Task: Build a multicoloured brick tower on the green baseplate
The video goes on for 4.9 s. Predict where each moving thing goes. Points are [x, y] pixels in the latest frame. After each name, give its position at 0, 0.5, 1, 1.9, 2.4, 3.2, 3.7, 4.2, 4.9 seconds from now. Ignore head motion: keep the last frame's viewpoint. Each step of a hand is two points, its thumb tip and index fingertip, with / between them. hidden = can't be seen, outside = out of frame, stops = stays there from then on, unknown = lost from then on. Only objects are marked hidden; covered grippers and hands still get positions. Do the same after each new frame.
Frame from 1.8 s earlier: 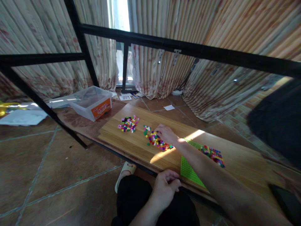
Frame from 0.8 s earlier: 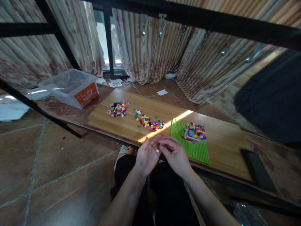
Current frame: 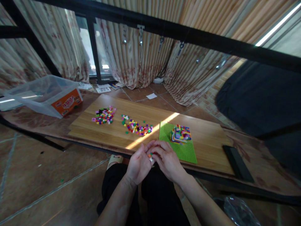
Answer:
small red brick: [153, 154] [157, 154] [168, 149] [178, 130] [178, 129] hidden hidden hidden hidden
small green brick: [150, 154] [154, 155] [158, 156] hidden hidden [159, 157] [166, 159] [185, 131] [183, 131]
left hand: [144, 143]/[153, 142] [158, 152]/[157, 158] [160, 153]/[158, 159] [157, 151]/[155, 157] [156, 152]/[154, 157] [159, 156]/[156, 161] [162, 159]/[159, 166] [159, 154]/[158, 157] [158, 152]/[157, 156]
right hand: [153, 155]/[148, 154] [158, 156]/[157, 158] [170, 149]/[168, 150] [179, 129]/[176, 132] [178, 132]/[175, 132] [160, 159]/[157, 157] [168, 159]/[166, 158] [186, 133]/[183, 133] [186, 135]/[182, 134]

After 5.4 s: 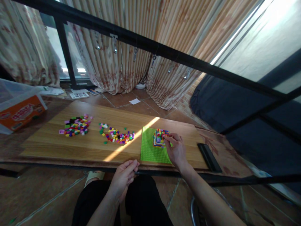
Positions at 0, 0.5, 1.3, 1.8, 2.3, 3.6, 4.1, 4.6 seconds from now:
small orange brick: hidden [141, 167] [163, 139] [162, 136] hidden hidden hidden hidden
left hand: [139, 161]/[139, 166] [142, 164]/[141, 171] [142, 164]/[143, 168] [142, 163]/[143, 168] [141, 163]/[142, 168] [129, 157]/[140, 158] [132, 157]/[141, 160] [133, 157]/[142, 160]
right hand: [166, 140]/[162, 137] [144, 170]/[140, 166] [166, 141]/[164, 140] [164, 137]/[162, 137] [166, 144]/[163, 137] [144, 165]/[141, 166] [169, 143]/[167, 141] [168, 140]/[166, 140]

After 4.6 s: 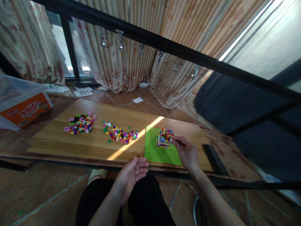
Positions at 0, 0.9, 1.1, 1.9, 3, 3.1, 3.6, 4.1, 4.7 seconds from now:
left hand: [137, 157]/[146, 160] [139, 157]/[146, 160] [139, 157]/[146, 160] [139, 158]/[146, 160] [126, 148]/[122, 136] [127, 145]/[124, 135] [126, 143]/[126, 134] [125, 143]/[127, 136] [124, 142]/[126, 135]
right hand: [173, 140]/[171, 140] [169, 137]/[165, 132] [170, 135]/[168, 132] [167, 134]/[166, 131] [132, 142]/[130, 134] [131, 142]/[130, 133] [131, 141]/[125, 135] [131, 142]/[126, 135] [129, 143]/[124, 135]

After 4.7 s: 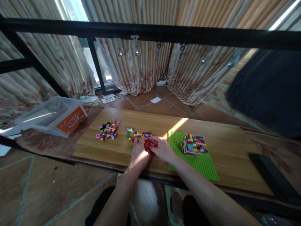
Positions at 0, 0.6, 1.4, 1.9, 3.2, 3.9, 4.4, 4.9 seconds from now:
handful of multicoloured bricks: [150, 144] [150, 144] [151, 144] [152, 144] [149, 142] [144, 145] [140, 140] [138, 139]
left hand: [146, 148]/[147, 140] [147, 148]/[149, 140] [147, 149]/[150, 140] [147, 148]/[151, 140] [152, 150]/[158, 137] [144, 137]/[144, 136] [137, 134]/[138, 131] [135, 135]/[138, 130]
right hand: [151, 149]/[145, 140] [151, 148]/[146, 141] [155, 148]/[150, 141] [155, 149]/[148, 142] [153, 144]/[144, 139] [161, 142]/[158, 140] [160, 144]/[158, 143] [153, 145]/[152, 144]

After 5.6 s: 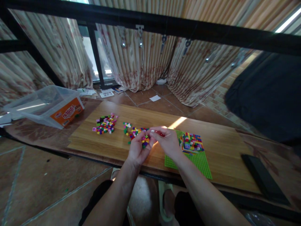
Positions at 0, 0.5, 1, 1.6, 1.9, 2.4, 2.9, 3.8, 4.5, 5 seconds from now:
handful of multicoloured bricks: [145, 141] [151, 143] [154, 141] [155, 142] [154, 140] [153, 142] [153, 144] [153, 143] [159, 147] [161, 151]
small white brick: [152, 131] [162, 128] [178, 125] [193, 140] [190, 141] [189, 141] [189, 141] hidden hidden hidden
left hand: [145, 132]/[148, 130] [154, 136]/[155, 139] [156, 136]/[157, 138] [159, 138]/[160, 138] [156, 135]/[157, 137] [156, 136]/[157, 138] [158, 138]/[158, 139] [156, 136]/[158, 138] [160, 136]/[164, 138] [168, 144]/[168, 145]
right hand: [152, 132]/[150, 130] [161, 130]/[160, 127] [180, 127]/[179, 126] [195, 141]/[191, 142] [192, 142]/[188, 142] [191, 140]/[188, 143] [189, 141]/[187, 142] [191, 138]/[191, 134] [165, 142]/[160, 138] [171, 144]/[168, 142]

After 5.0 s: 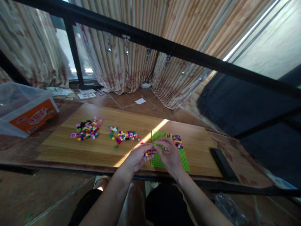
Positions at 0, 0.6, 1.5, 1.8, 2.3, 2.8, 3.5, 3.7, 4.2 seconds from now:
handful of multicoloured bricks: [148, 153] hidden hidden hidden hidden hidden [155, 150] [155, 151] [153, 149]
small lime green brick: [154, 145] [166, 157] [172, 145] [173, 140] [170, 139] hidden hidden hidden hidden
small yellow-orange brick: hidden hidden hidden hidden hidden hidden hidden [157, 147] [183, 143]
left hand: [154, 145]/[154, 146] [167, 155]/[166, 159] [161, 144]/[163, 147] [164, 142]/[167, 142] [166, 142]/[169, 142] [164, 143]/[168, 144] [155, 139]/[163, 138] [155, 138]/[164, 138] [154, 140]/[159, 140]
right hand: [156, 145]/[154, 144] [166, 161]/[165, 158] [172, 145]/[172, 142] [175, 140]/[174, 137] [172, 139]/[172, 136] [171, 139]/[172, 135] [160, 150]/[156, 146] [159, 151]/[155, 148] [186, 145]/[183, 144]

